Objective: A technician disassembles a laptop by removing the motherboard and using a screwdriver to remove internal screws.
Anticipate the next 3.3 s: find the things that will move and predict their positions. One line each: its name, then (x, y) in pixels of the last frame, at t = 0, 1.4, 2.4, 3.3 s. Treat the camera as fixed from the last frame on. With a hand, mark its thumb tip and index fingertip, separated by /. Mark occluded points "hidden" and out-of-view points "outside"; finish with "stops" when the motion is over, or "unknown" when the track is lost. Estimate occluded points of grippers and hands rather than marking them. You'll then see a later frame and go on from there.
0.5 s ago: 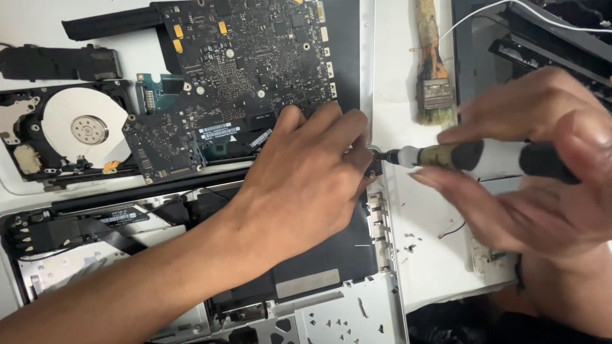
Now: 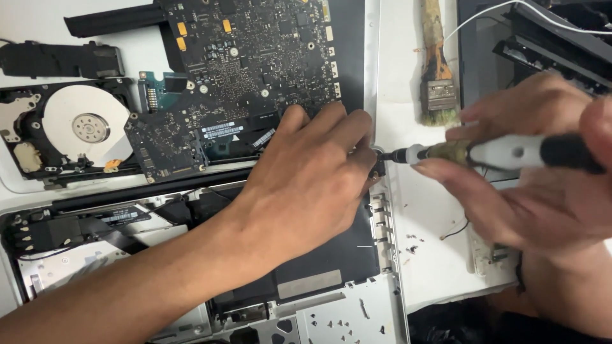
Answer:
precision screwdriver with taped handle: (467, 153) (505, 163) (484, 189) (486, 188)
left hand: (356, 181)/(351, 169) (368, 194)/(359, 163) (349, 190)/(354, 171) (350, 189)/(354, 173)
right hand: (425, 169)/(563, 93) (548, 160)/(527, 175) (504, 181)/(496, 167) (509, 183)/(502, 168)

